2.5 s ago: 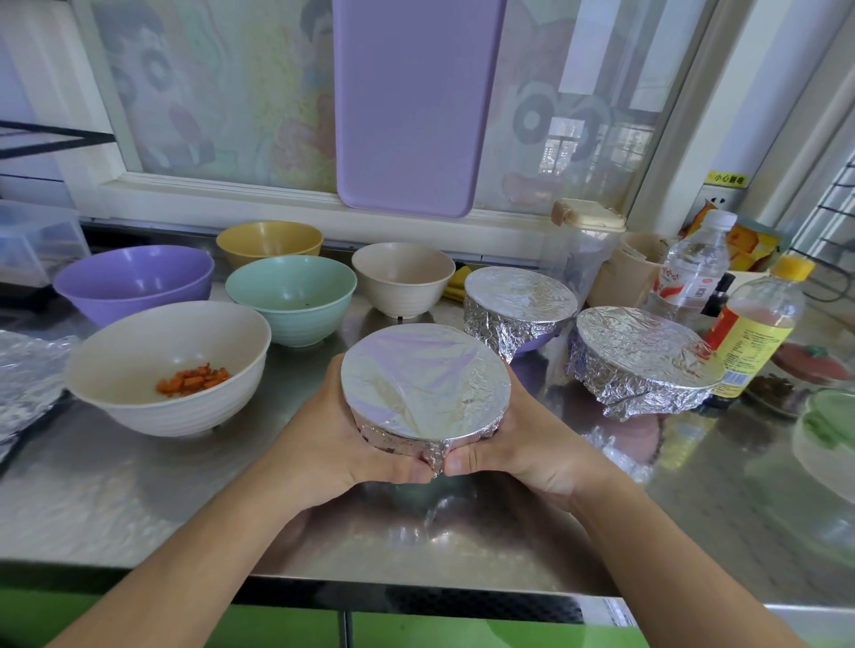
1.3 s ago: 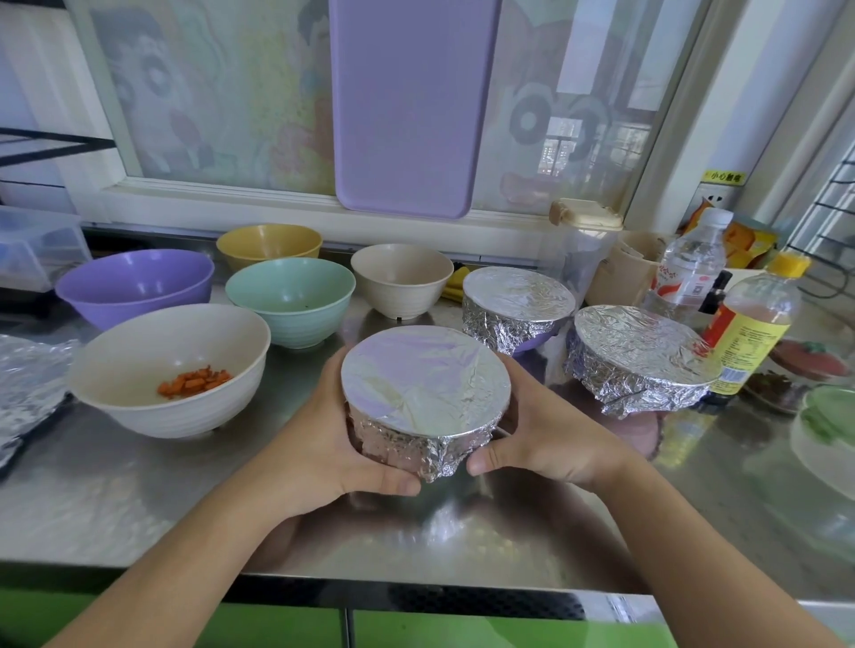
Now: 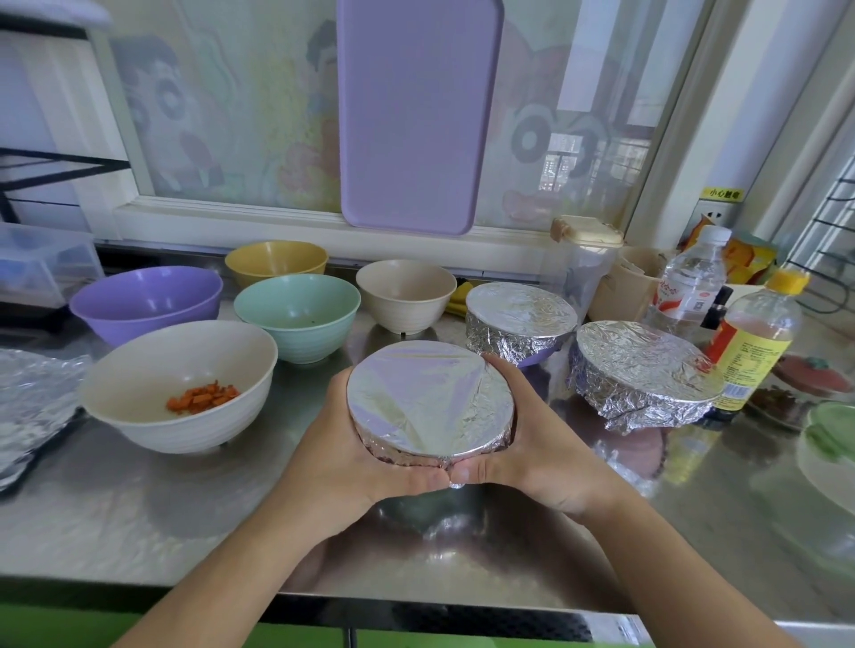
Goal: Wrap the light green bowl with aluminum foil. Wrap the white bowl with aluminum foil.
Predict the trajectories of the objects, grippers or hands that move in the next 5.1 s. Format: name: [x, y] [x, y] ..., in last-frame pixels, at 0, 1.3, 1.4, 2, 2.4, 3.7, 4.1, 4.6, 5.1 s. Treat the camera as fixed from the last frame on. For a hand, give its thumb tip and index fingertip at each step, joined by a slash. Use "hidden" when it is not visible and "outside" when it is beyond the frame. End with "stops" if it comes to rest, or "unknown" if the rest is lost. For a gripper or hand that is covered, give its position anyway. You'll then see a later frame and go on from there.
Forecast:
foil-covered light green bowl: [430, 406] [422, 389] [422, 388] [418, 390] [416, 390] [421, 366] stops
white bowl with diced carrots: [405, 295] [405, 295] [405, 295] [405, 295] [405, 295] [405, 295] [405, 295] [407, 285] [481, 227]
left hand: [443, 483]/[396, 369] [455, 459]/[372, 345] [458, 446]/[381, 342] [456, 445]/[341, 332] [452, 448]/[343, 328] [449, 433]/[384, 333] [377, 272]/[374, 269] [360, 274]/[363, 285] [409, 185]/[393, 202]
right hand: [454, 477]/[466, 364] [452, 450]/[456, 350] [453, 444]/[458, 351] [459, 427]/[476, 338] [459, 434]/[465, 362] [443, 412]/[455, 347] [468, 270]/[458, 264] [443, 281]/[444, 285] [547, 189]/[554, 226]

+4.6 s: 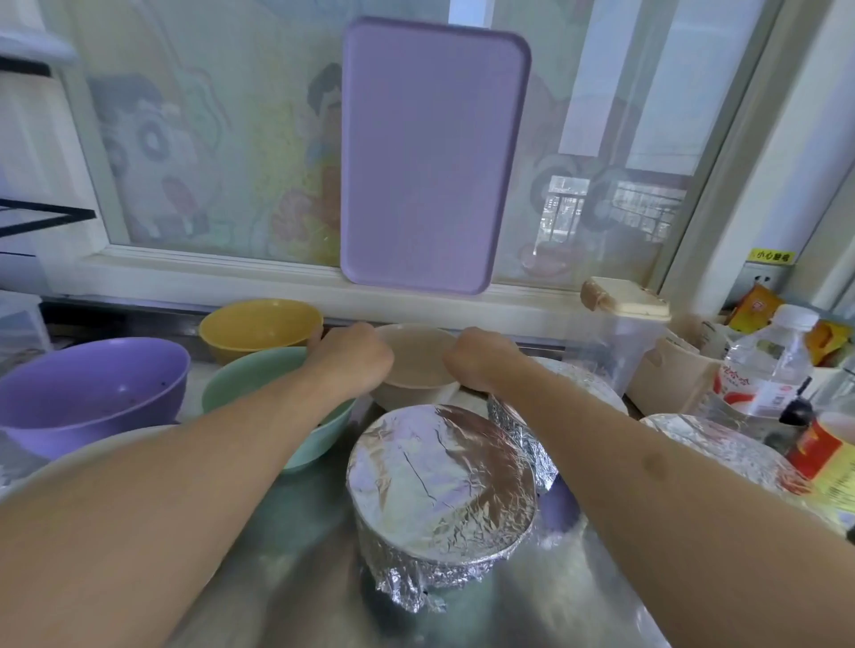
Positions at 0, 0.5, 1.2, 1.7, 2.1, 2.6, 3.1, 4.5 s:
foil-covered light green bowl: [441, 501] [441, 501] [441, 501] [442, 508] [432, 472] [429, 473] [427, 444] [397, 448]
white bowl with diced carrots: [417, 363] [540, 331] outside outside stops
left hand: [361, 352]/[364, 367] [439, 278]/[417, 304] outside [479, 618]/[367, 474] [467, 562]/[374, 434] [403, 538]/[369, 502] [398, 493]/[381, 456] outside
right hand: [462, 360]/[462, 365] [619, 279]/[624, 323] [757, 617]/outside [532, 456]/[545, 494] [494, 430]/[509, 467] [493, 432]/[502, 465] [487, 445]/[490, 453] outside

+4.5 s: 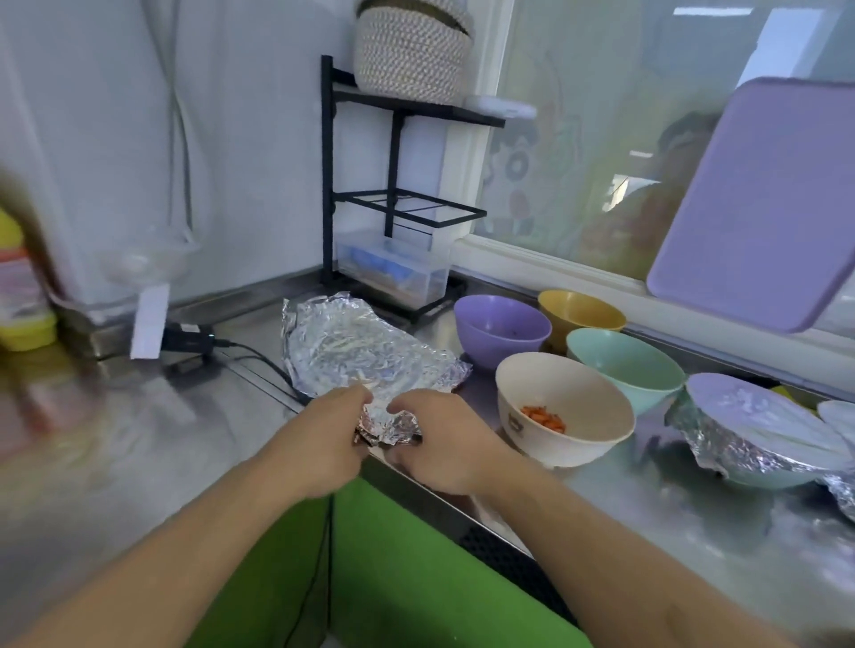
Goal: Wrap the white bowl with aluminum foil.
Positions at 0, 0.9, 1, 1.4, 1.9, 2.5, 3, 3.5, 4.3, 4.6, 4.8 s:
aluminum foil sheet: [363, 358] [358, 357] [352, 356] [369, 362] [466, 374] outside [837, 600] [851, 604] outside outside outside
left hand: [369, 446]/[372, 394] [343, 408]/[365, 414] [348, 397]/[365, 405] [345, 386]/[352, 374] [440, 362]/[432, 364] outside/[820, 540] [840, 504]/[798, 537] [832, 521]/[844, 569] outside outside outside
right hand: [392, 450]/[392, 404] [410, 397]/[407, 400] [413, 374]/[412, 378] [371, 443]/[381, 437] [577, 339]/[577, 360] outside outside outside outside outside outside

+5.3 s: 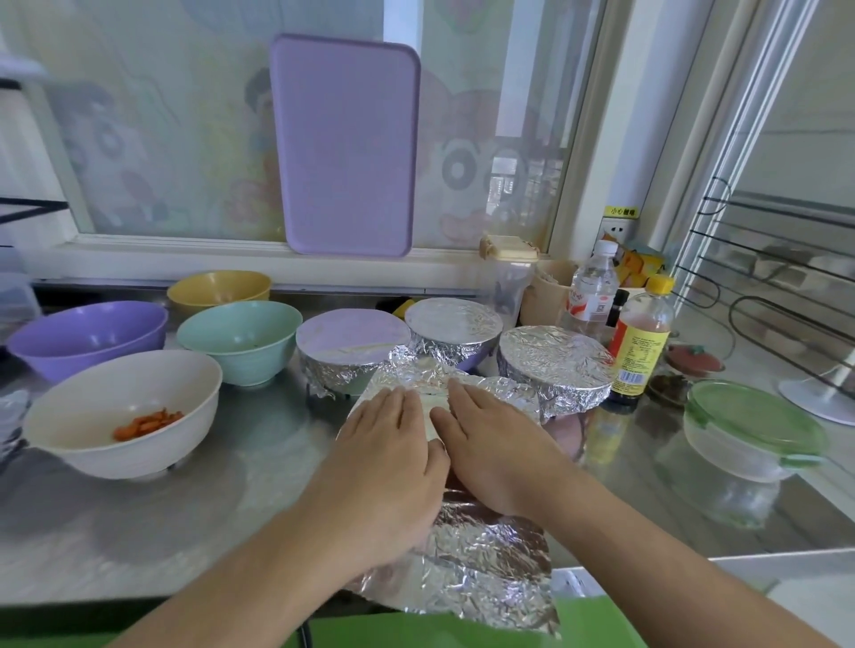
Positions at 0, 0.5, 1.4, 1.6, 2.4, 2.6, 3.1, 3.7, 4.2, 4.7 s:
aluminum foil sheet: [452, 501] [443, 498] [437, 464] [436, 466] [435, 474] [434, 473] [424, 473] [404, 470] [401, 466] [403, 456]
left hand: [432, 434]/[418, 392] [452, 444]/[442, 370] [473, 489]/[411, 388] [482, 516]/[410, 391] [432, 411]/[398, 371] [424, 414]/[399, 372] [411, 408]/[400, 398] [400, 408]/[390, 400] [445, 494]/[379, 379] [434, 480]/[367, 380]
right hand: [440, 414]/[443, 404] [433, 418]/[430, 417] [430, 406]/[431, 379] [419, 412]/[427, 380] [438, 402]/[421, 384] [439, 406]/[435, 373] [425, 414]/[412, 397] [412, 453]/[429, 389] [397, 410]/[393, 400] [429, 431]/[444, 437]

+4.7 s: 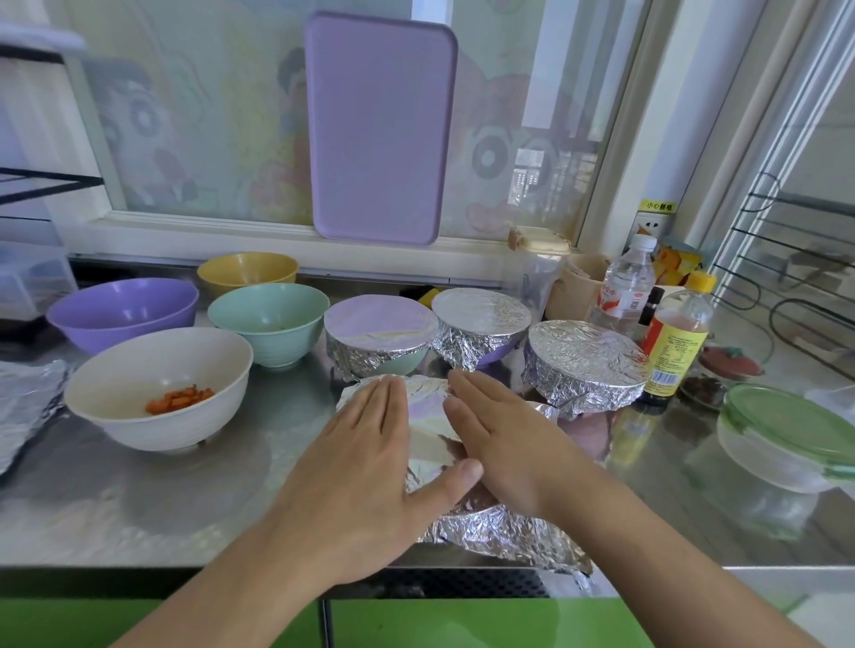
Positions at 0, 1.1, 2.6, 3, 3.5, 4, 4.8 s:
aluminum foil sheet: [434, 444] [427, 422] [425, 445] [428, 443] [434, 439] [431, 443] [425, 445]
left hand: [473, 469]/[401, 366] [445, 424]/[412, 364] [445, 523]/[396, 372] [437, 523]/[398, 370] [478, 485]/[399, 364] [440, 494]/[393, 352] [456, 520]/[403, 387]
right hand: [460, 420]/[473, 427] [448, 423]/[440, 367] [432, 502]/[449, 379] [448, 508]/[471, 373] [466, 458]/[474, 363] [454, 494]/[479, 377] [442, 505]/[459, 365]

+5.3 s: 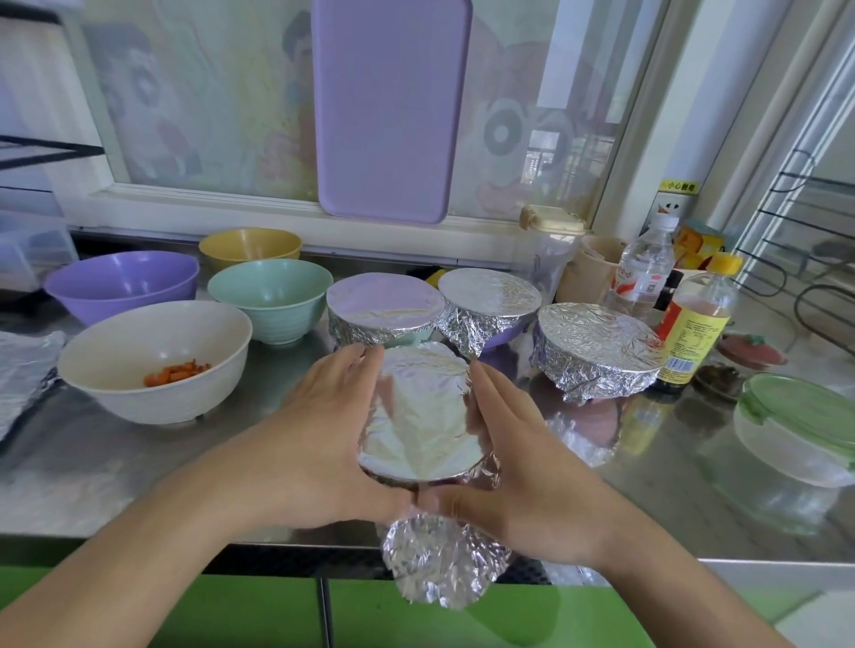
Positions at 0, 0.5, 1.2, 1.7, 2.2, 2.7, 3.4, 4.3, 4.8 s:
white bowl with diced carrots: [422, 421] [417, 418] [420, 425] [414, 425] [413, 425] [406, 423] [404, 424] [395, 423] [388, 417]
aluminum foil sheet: [422, 428] [417, 423] [420, 425] [414, 428] [413, 428] [406, 426] [404, 425] [395, 420] [388, 414]
left hand: [428, 519]/[395, 342] [465, 485]/[389, 332] [435, 522]/[392, 335] [406, 521]/[359, 327] [426, 524]/[383, 328] [446, 498]/[355, 324] [407, 515]/[372, 342] [385, 503]/[352, 360] [452, 481]/[313, 326]
right hand: [422, 502]/[452, 385] [431, 438]/[447, 344] [428, 501]/[466, 351] [456, 471]/[463, 337] [432, 500]/[445, 359] [418, 510]/[441, 344] [423, 507]/[434, 341] [407, 502]/[463, 343] [404, 373]/[409, 342]

